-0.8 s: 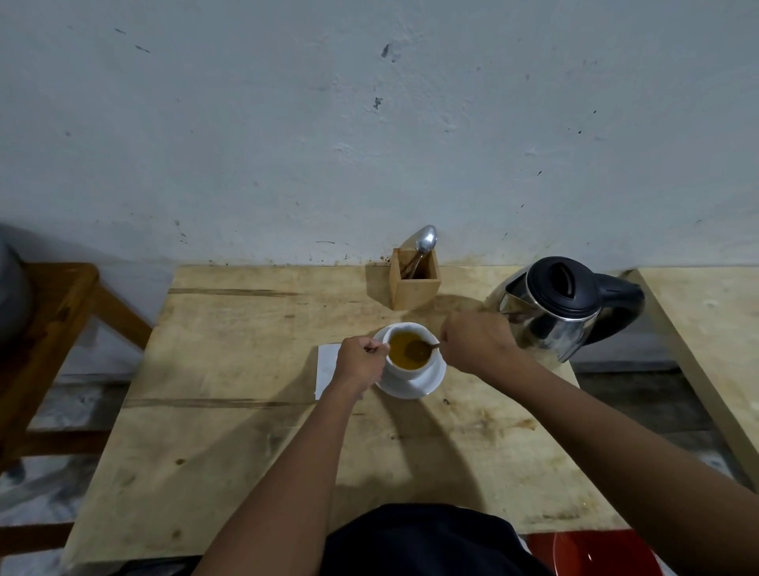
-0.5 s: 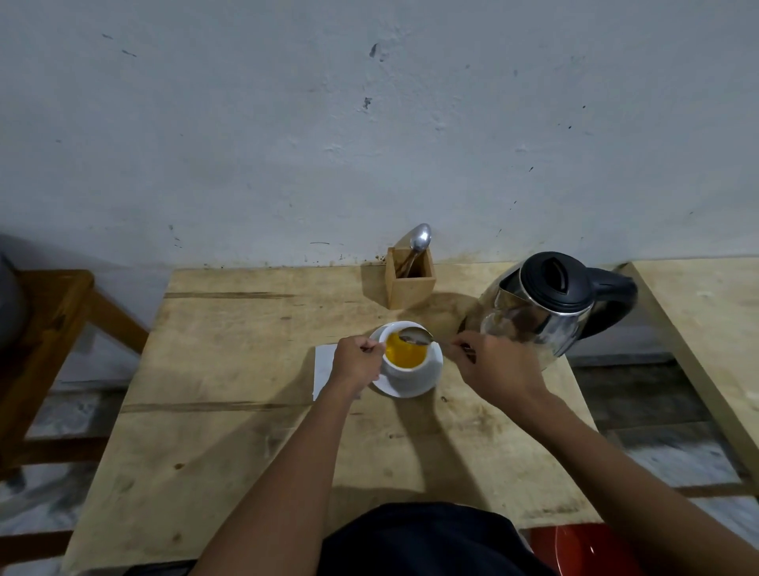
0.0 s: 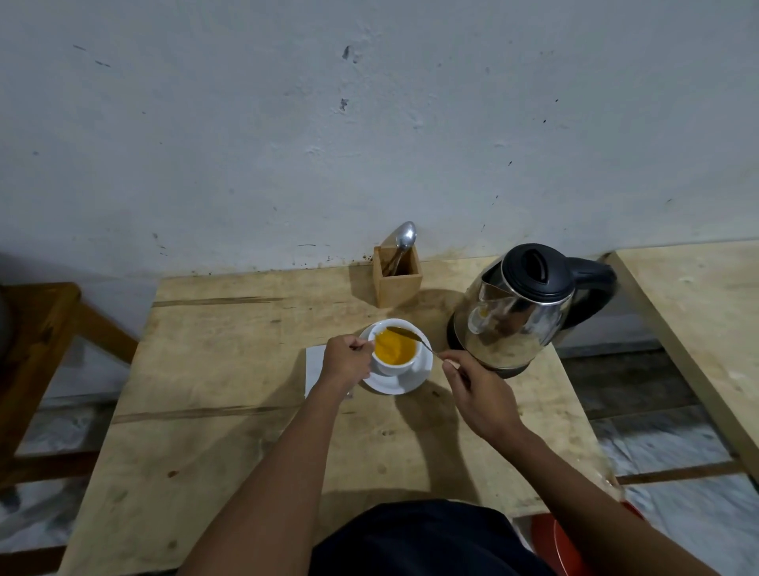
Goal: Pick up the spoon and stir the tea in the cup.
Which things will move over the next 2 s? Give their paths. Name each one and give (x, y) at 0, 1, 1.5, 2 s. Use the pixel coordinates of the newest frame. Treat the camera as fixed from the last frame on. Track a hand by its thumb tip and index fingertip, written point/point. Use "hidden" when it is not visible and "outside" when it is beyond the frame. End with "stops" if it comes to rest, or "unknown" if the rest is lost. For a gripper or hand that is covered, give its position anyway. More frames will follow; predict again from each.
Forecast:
metal teaspoon: (421, 341) (424, 336) (444, 342) (448, 348)
right hand: (446, 365)/(441, 356) (445, 365)/(438, 356) (467, 372)/(452, 373) (455, 370)/(453, 370)

